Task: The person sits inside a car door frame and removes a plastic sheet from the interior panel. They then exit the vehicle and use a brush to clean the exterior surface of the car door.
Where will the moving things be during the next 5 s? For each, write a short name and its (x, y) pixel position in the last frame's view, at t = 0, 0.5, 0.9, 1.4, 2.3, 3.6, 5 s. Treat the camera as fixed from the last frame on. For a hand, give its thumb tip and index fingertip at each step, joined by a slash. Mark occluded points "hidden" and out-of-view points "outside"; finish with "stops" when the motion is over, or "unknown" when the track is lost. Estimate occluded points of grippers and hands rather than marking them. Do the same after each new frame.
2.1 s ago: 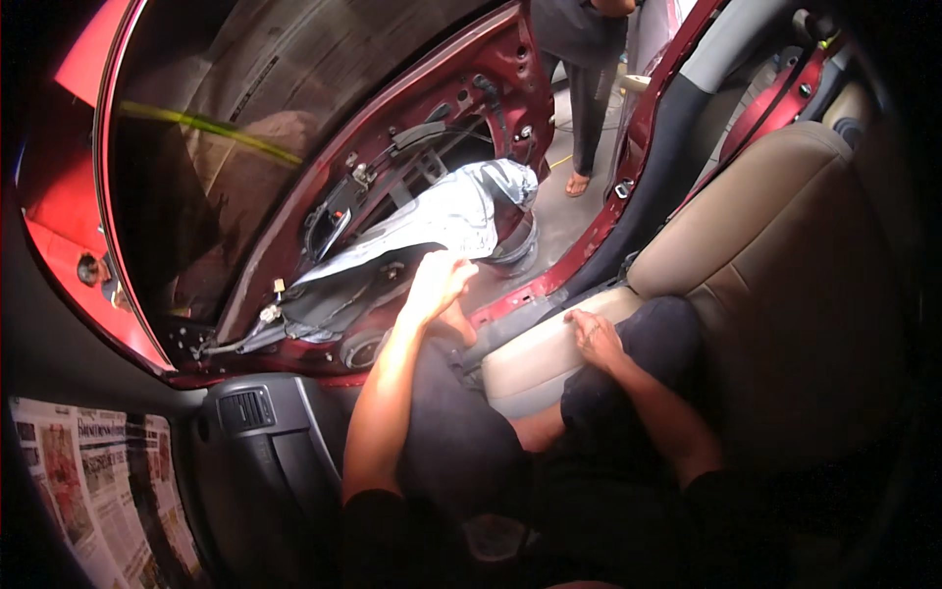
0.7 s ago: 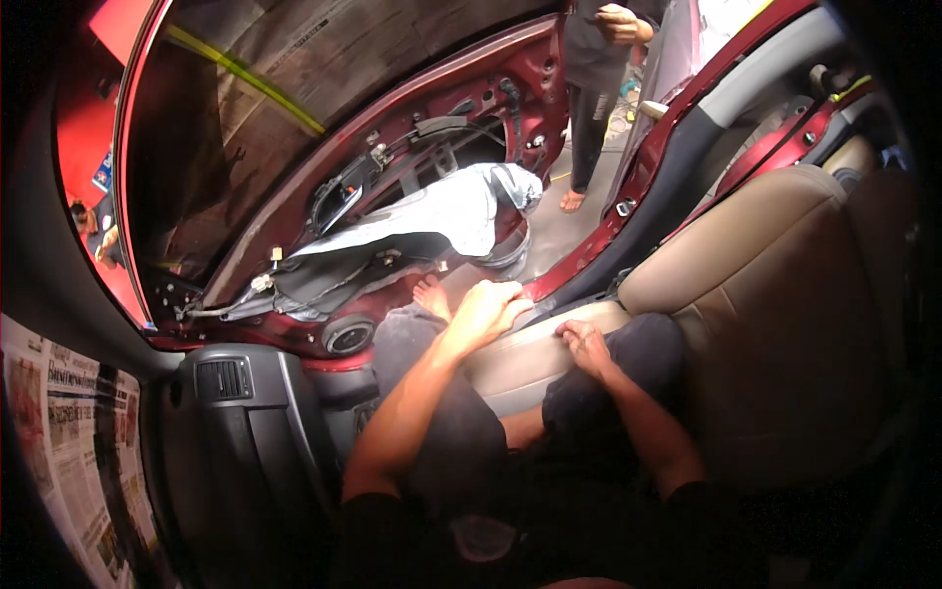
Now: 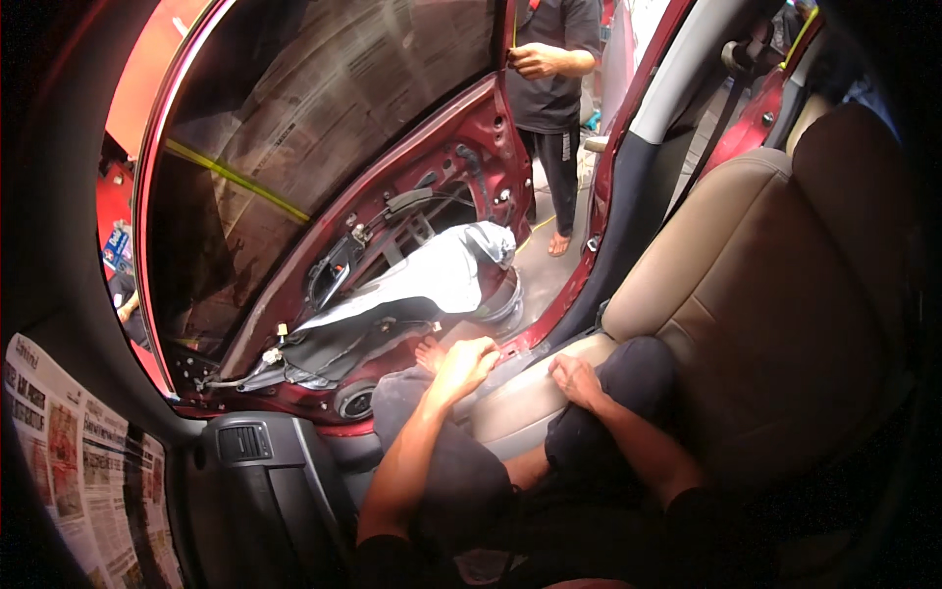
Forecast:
left hand: (497, 356)/(494, 353) (501, 384)/(494, 382) (507, 410)/(503, 401) (459, 402)/(461, 396) (353, 455)/(350, 447) (568, 356)/(565, 328) (512, 474)/(505, 467)
right hand: (557, 368)/(554, 368) (554, 394)/(547, 390) (549, 412)/(545, 407) (598, 397)/(592, 391) (674, 382)/(667, 379) (619, 453)/(620, 452) (637, 455)/(639, 455)

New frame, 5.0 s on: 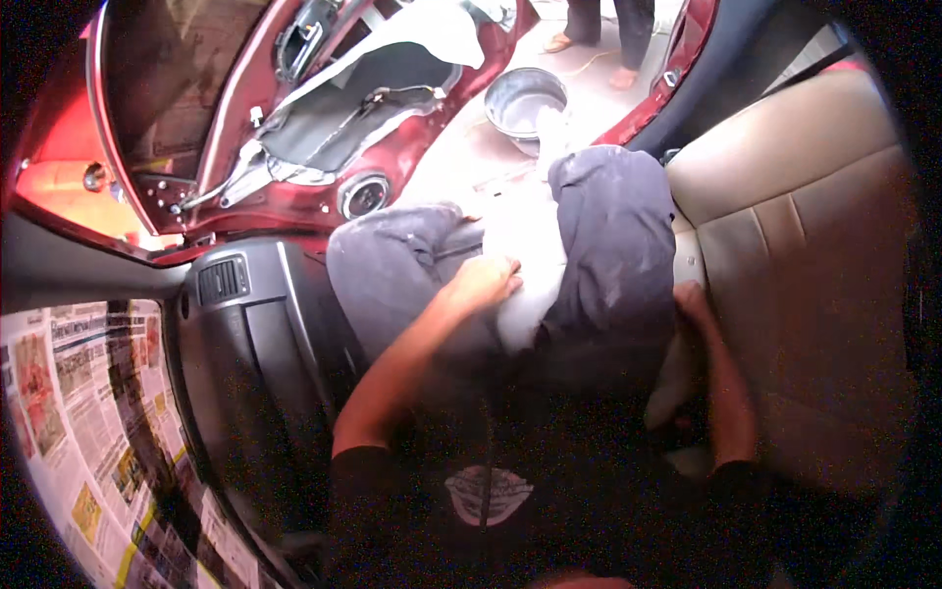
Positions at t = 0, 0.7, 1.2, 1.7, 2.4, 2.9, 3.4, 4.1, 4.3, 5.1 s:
dark red car door with stripped inner panel: (309, 52) (309, 52) (309, 52) (291, 21) (292, 31) (292, 31) (292, 31) (292, 31) (296, 5) (320, 8)
left hand: (519, 282)/(512, 274) (531, 296)/(519, 296) (523, 86)/(516, 73) outside (396, 151)/(399, 124) (387, 188)/(381, 174) (409, 172)/(403, 156) (399, 3)/outside outside outside
right hand: (673, 297)/(675, 298) (657, 316)/(658, 319) (638, 341)/(638, 342) (628, 359)/(629, 359) (671, 349)/(670, 344) (684, 299)/(701, 272) (768, 260)/(770, 246) (769, 261)/(774, 243) (765, 261)/(773, 243) (758, 254)/(768, 242)

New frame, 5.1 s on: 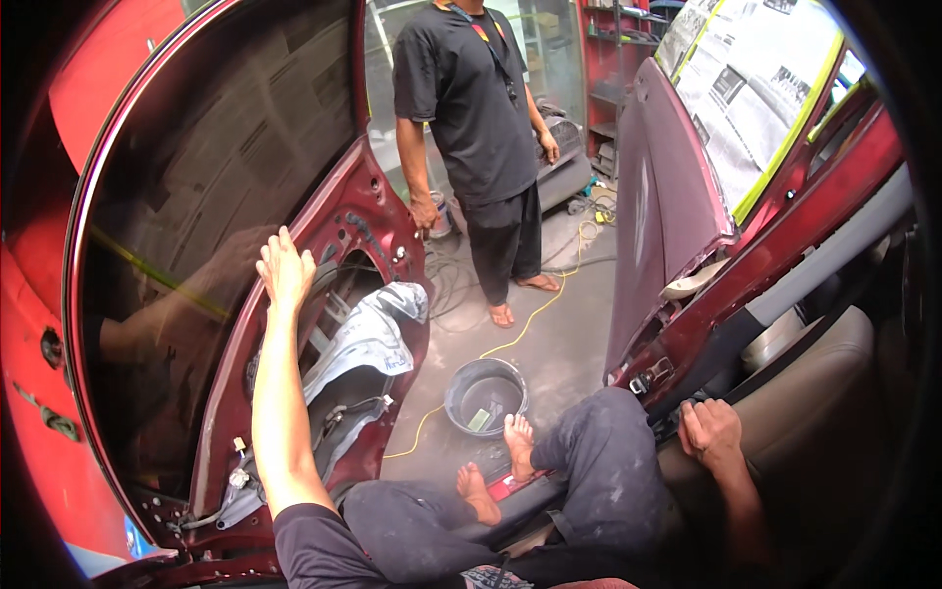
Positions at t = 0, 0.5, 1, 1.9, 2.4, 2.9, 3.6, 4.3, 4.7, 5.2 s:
dark red car door with stripped inner panel: (272, 317) (270, 315) (270, 316) (285, 289) (288, 288) (295, 290) (303, 289) (283, 302) (272, 310) (272, 277)
right hand: (686, 415)/(689, 404) (687, 415)/(689, 405) (687, 415)/(688, 407) (684, 420)/(689, 413) (685, 419)/(691, 414) (860, 297)/(857, 256) (855, 329)/(830, 282) unknown

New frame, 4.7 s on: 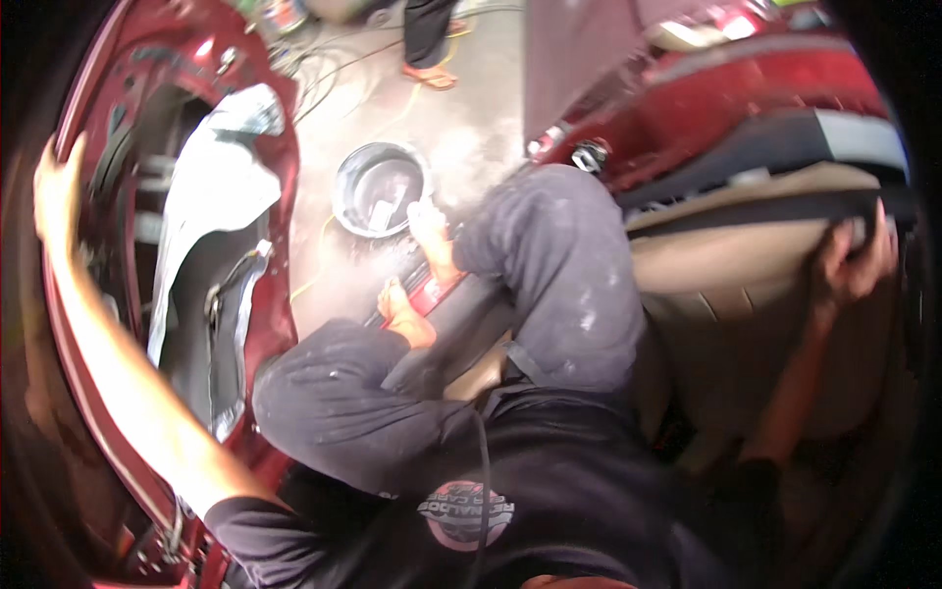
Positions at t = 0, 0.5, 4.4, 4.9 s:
dark red car door with stripped inner panel: (96, 236) (80, 199) hidden hidden
right hand: (854, 218)/(875, 206) (840, 201)/(856, 192) (552, 213)/(543, 200) (553, 213)/(547, 203)

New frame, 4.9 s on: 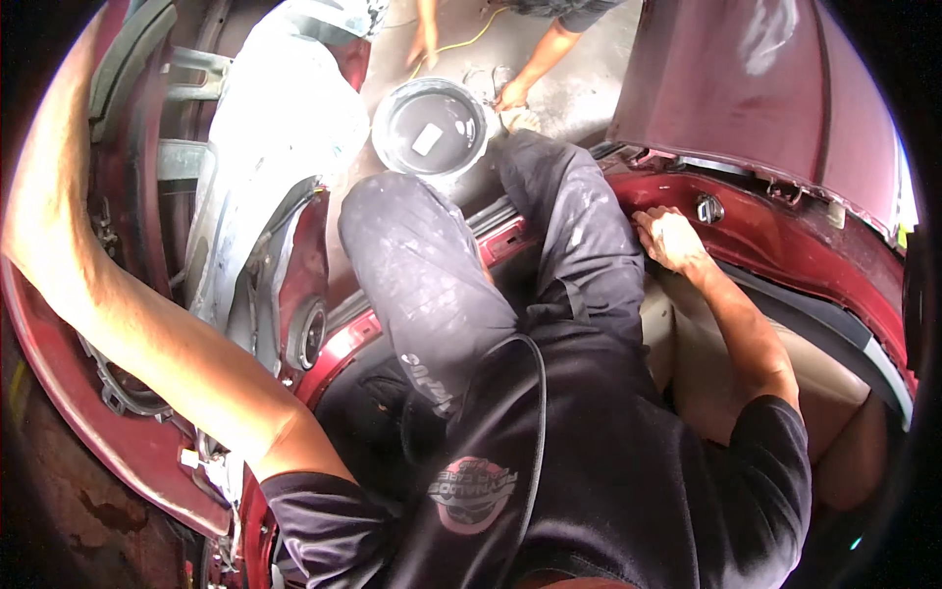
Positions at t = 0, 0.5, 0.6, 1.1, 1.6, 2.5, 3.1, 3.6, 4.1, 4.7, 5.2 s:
dark red car door with stripped inner panel: hidden hidden (85, 234) (84, 176) (67, 120) hidden (71, 102) (90, 95) (141, 40) hidden hidden
right hand: (644, 233)/(640, 220) (639, 232)/(637, 223) (637, 231)/(636, 223) (541, 183)/(532, 166) (501, 121)/(504, 118) (589, 71)/(582, 76) outside outside outside unknown

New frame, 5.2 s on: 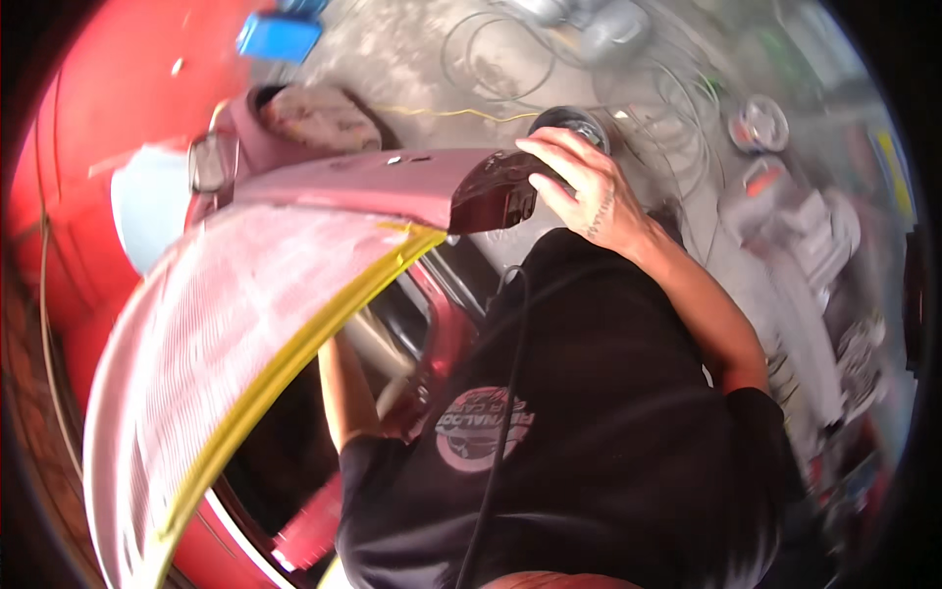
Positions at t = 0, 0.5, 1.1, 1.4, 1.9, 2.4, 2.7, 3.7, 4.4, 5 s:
dark red car door with stripped inner panel: (331, 199) (269, 234) (335, 271) (381, 307) (394, 327) (407, 332) (408, 305) (380, 322) (361, 391) (419, 381)
left hand: (319, 238)/(302, 227) (353, 249)/(334, 238) (546, 246)/(521, 225) (532, 242)/(512, 239) (530, 275)/(511, 282) (508, 277)/(491, 281) (491, 268)/(479, 272) (639, 288)/(638, 282) (694, 301)/(691, 296) (597, 323)/(595, 316)
right hand: (539, 181)/(528, 145) (408, 266)/(345, 260) (442, 342)/(418, 372) (440, 347)/(413, 375) (415, 406)/(407, 424) (417, 408)/(418, 435) (398, 385)/(401, 416) (417, 391)/(404, 410) (423, 399)/(416, 400) (428, 375)/(407, 384)

